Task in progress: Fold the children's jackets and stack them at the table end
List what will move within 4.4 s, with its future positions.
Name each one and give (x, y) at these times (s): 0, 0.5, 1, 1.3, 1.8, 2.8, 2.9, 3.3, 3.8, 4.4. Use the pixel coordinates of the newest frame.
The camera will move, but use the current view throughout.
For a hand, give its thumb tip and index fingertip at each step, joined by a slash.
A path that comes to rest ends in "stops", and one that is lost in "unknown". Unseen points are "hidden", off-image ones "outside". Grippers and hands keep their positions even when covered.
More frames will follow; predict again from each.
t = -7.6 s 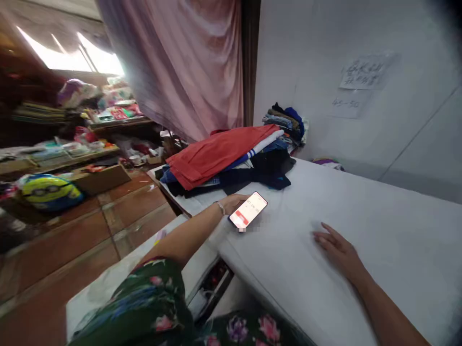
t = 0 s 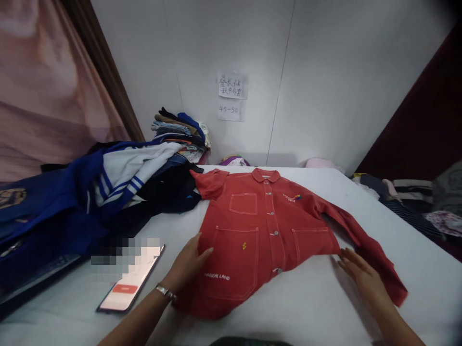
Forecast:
red children's jacket: (269, 231) (270, 230) (269, 238) (270, 243) (271, 244) (272, 250) (272, 252) (272, 252) (270, 243) (267, 244)
left hand: (209, 245)/(207, 231) (204, 267)/(206, 266) (186, 257)/(193, 250) (188, 272)/(193, 270) (184, 287)/(189, 282) (181, 294)/(179, 288) (181, 282)/(179, 272) (217, 220)/(216, 217) (209, 184)/(206, 181) (195, 189)/(189, 192)
right hand: (343, 256)/(345, 247) (328, 236)/(330, 224) (345, 227)/(328, 217) (331, 260)/(325, 246) (361, 288)/(346, 274) unknown

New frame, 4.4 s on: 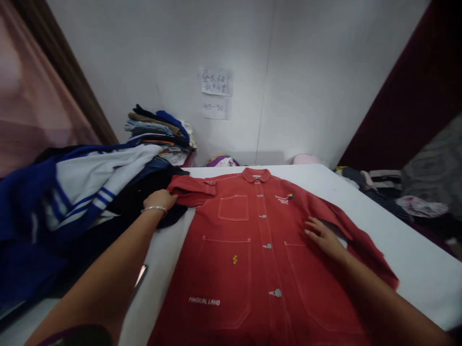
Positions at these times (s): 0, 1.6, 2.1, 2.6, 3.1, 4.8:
red children's jacket: (264, 248) (274, 258) (269, 259) (266, 254) (254, 257) (250, 251)
left hand: (181, 196)/(175, 200) (296, 230)/(298, 228) (276, 216)/(273, 214) unknown
right hand: (307, 231)/(304, 224) (317, 208)/(312, 205) (336, 252)/(329, 241) (345, 271)/(328, 251) (284, 293)/(272, 272) outside/(292, 322)

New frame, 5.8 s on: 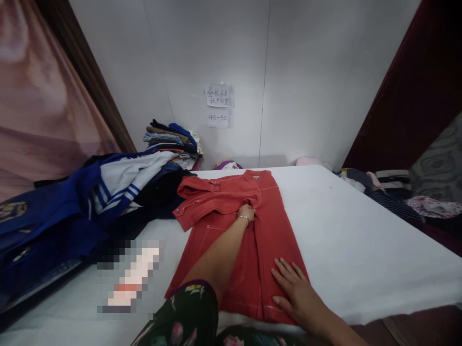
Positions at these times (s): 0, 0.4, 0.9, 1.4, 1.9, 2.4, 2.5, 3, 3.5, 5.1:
left hand: (257, 210)/(254, 209) (255, 211)/(255, 211) (255, 212)/(254, 211) (258, 213)/(256, 212) (258, 214)/(256, 212) (255, 212)/(256, 212) (246, 207)/(247, 208) (191, 207)/(187, 204) (185, 187)/(181, 185) (295, 256)/(288, 239)
right hand: (275, 298)/(269, 270) (269, 223)/(271, 207) (255, 182)/(261, 173) (267, 187)/(275, 185) (265, 189)/(269, 187) (262, 212)/(266, 204) (262, 212)/(266, 204) (261, 211)/(265, 203) (260, 212)/(260, 204) (278, 193)/(279, 187)

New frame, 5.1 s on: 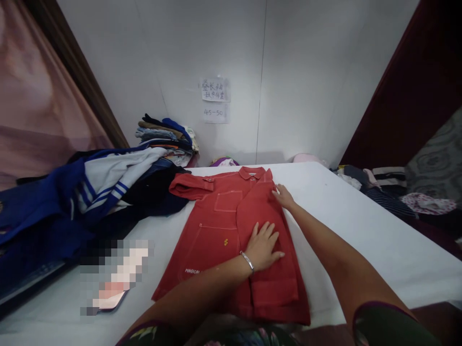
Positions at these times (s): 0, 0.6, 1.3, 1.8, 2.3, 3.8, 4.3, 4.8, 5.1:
red children's jacket: (242, 235) (238, 237) (242, 238) (240, 239) (240, 234) (228, 234) (223, 175) (261, 208) (257, 237)
left hand: (287, 255)/(281, 237) (284, 259)/(278, 238) (286, 259)/(279, 238) (280, 274)/(276, 262) (319, 316)/(289, 281) (221, 294)/(241, 255) (186, 133)/(195, 125) (175, 212)/(183, 211) (170, 265)/(179, 261)
right hand: (273, 191)/(274, 185) (256, 185)/(262, 182) (276, 209)/(277, 198) (283, 230)/(285, 224) (287, 261)/(280, 249) (268, 186)/(266, 187) unknown

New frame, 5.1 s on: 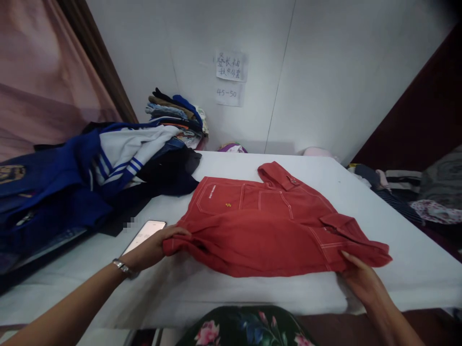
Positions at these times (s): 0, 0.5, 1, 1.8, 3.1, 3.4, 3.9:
red children's jacket: (267, 226) (265, 227) (263, 228) (255, 212) (262, 209) (266, 212) (265, 215)
left hand: (185, 242)/(192, 240) (175, 233)/(192, 218) (213, 183)/(209, 180) (225, 179)/(224, 169) (200, 240)/(217, 226) (195, 240)/(216, 228) (203, 243)/(207, 225)
right hand: (340, 251)/(345, 245) (354, 237)/(348, 233) (313, 200)/(320, 200) (304, 189)/(313, 184) (346, 233)/(347, 239) (357, 237)/(358, 240) (316, 235)/(311, 220)

